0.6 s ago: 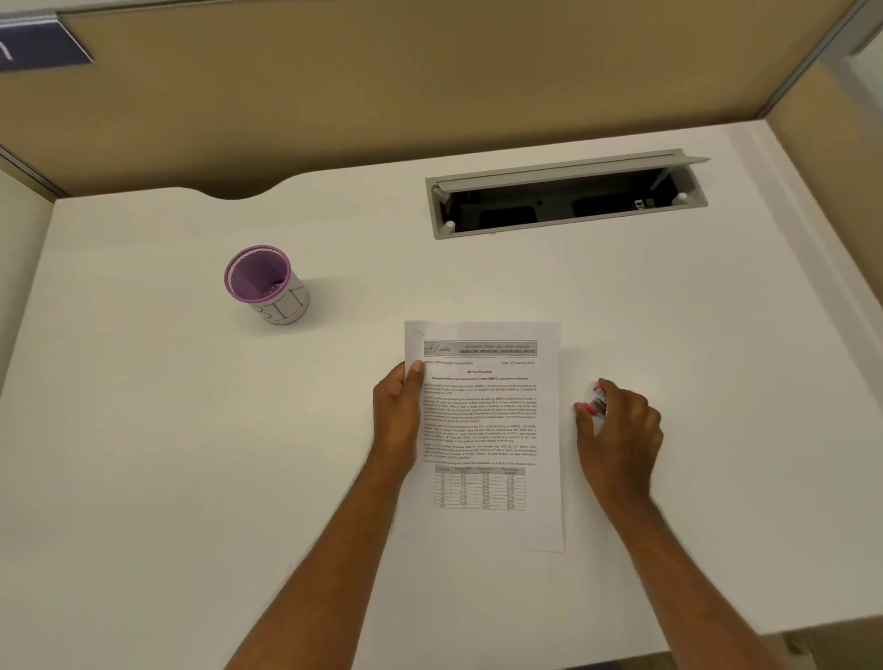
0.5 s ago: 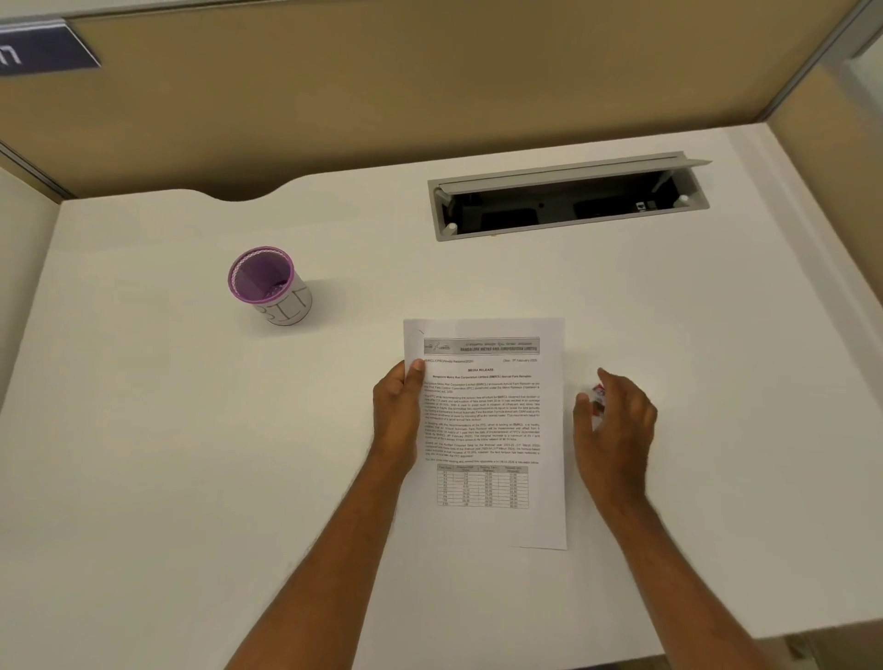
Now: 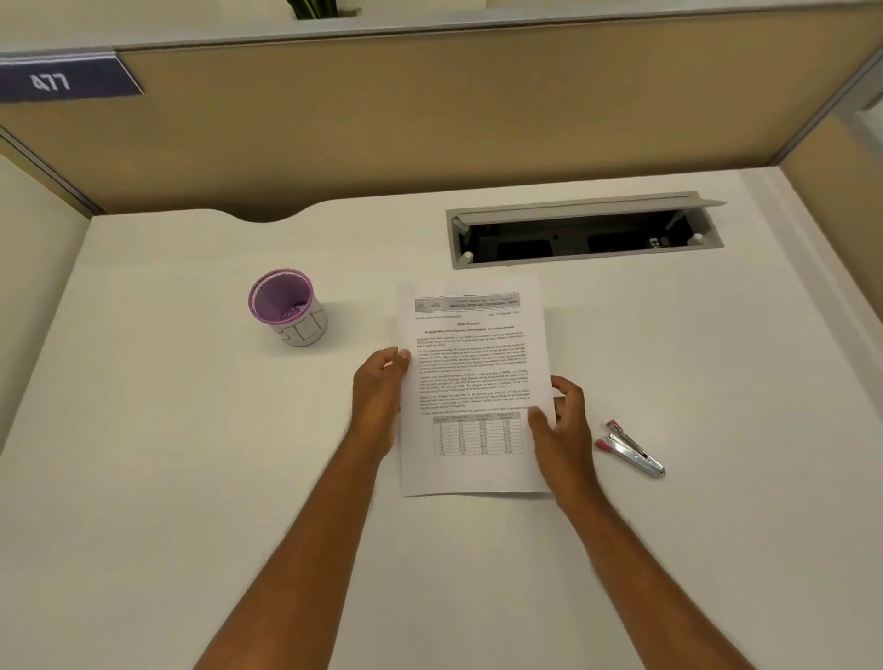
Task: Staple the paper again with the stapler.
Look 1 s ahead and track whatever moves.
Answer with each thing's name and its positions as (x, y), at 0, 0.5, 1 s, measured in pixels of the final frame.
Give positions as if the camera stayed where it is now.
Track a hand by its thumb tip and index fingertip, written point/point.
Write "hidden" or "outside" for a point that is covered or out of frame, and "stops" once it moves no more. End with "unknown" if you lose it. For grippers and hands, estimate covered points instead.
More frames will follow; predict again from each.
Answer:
printed paper sheets: (475, 387) (460, 371) (459, 371)
left hand: (404, 354)/(411, 354) (419, 401)/(401, 368) (422, 402)/(401, 369)
right hand: (534, 414)/(545, 384) (508, 395)/(530, 363) (510, 396)/(529, 366)

